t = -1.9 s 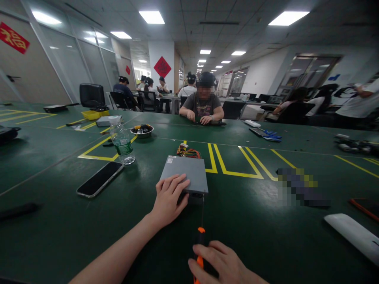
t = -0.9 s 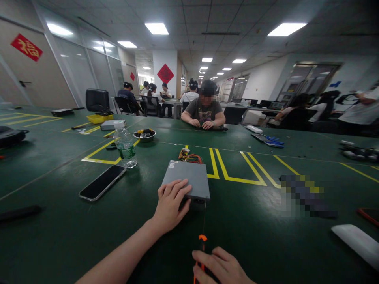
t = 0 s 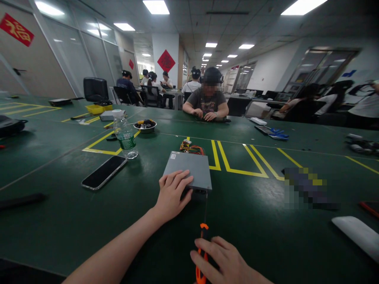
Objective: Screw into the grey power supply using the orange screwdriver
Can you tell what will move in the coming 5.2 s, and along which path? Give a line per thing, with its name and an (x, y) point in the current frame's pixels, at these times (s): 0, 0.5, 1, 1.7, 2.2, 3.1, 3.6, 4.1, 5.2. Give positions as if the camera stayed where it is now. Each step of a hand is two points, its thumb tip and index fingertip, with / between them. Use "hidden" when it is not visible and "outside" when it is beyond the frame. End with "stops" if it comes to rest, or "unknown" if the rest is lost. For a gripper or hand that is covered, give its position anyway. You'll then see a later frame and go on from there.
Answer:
orange and black screwdriver: (203, 240) (196, 240) (193, 238) (193, 236) (191, 236) (203, 239) (204, 240) (199, 241) (196, 221)
grey power supply: (188, 173) (188, 173) (187, 173) (188, 173) (188, 173) (197, 175) (197, 175) (196, 175) (192, 165)
left hand: (190, 190)/(193, 179) (190, 190)/(193, 180) (190, 190)/(193, 180) (189, 191)/(193, 179) (171, 172)/(166, 160) (197, 196)/(204, 181) (196, 194)/(203, 183) (196, 194)/(202, 183) (193, 182)/(197, 173)
right hand: (200, 273)/(194, 255) (198, 274)/(190, 261) (191, 280)/(187, 256) (191, 276)/(190, 263) (189, 273)/(183, 255) (202, 271)/(192, 258) (206, 269)/(199, 262) (199, 264)/(197, 266) (191, 262)/(186, 232)

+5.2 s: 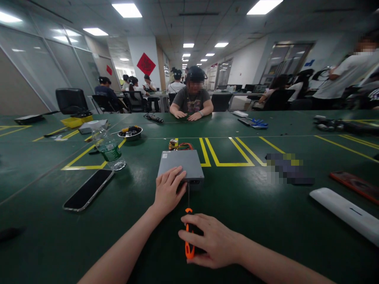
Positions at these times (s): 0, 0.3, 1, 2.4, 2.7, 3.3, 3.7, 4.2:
orange and black screwdriver: (189, 222) (190, 221) (190, 221) (211, 220) (210, 218) (203, 221) (205, 221) (208, 221)
right hand: (189, 264)/(181, 236) (187, 255)/(189, 237) (190, 264)/(183, 239) (211, 256)/(205, 235) (210, 251)/(205, 233) (201, 267)/(201, 236) (203, 263)/(201, 240) (202, 268)/(203, 240)

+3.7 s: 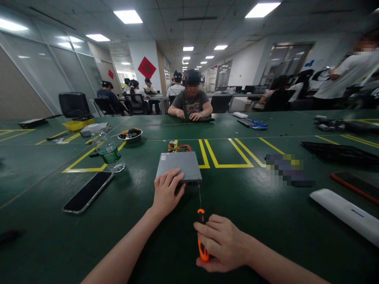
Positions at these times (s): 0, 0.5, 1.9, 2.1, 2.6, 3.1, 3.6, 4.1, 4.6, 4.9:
right hand: (199, 265)/(197, 242) (198, 271)/(199, 242) (205, 270)/(199, 241) (201, 275)/(200, 241) (199, 272)/(195, 239) (201, 267)/(196, 243) (200, 269)/(194, 242) (197, 266)/(189, 240) (197, 265)/(192, 241) (192, 264)/(190, 240)

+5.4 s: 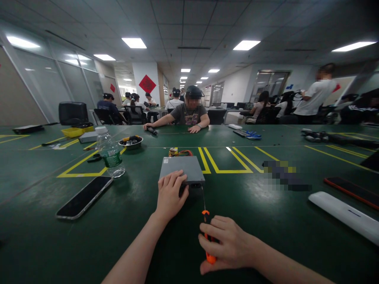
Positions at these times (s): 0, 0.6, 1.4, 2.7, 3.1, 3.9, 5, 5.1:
orange and black screwdriver: (207, 224) (207, 224) (197, 226) stops
right hand: (201, 267)/(200, 242) (209, 268)/(200, 239) (198, 271)/(191, 242) (201, 271)/(198, 243) (199, 269)/(193, 245) (199, 269)/(189, 244) (202, 269)/(193, 243) (200, 272)/(196, 244)

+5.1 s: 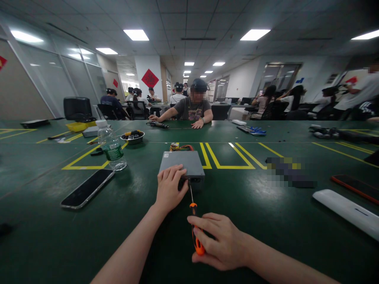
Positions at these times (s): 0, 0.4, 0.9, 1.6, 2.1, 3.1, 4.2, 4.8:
right hand: (196, 262)/(192, 235) (195, 263)/(185, 234) (196, 264)/(186, 234) (197, 262)/(188, 237) (199, 260)/(188, 235) (203, 259)/(192, 232) (194, 260)/(193, 236) (196, 256)/(188, 236)

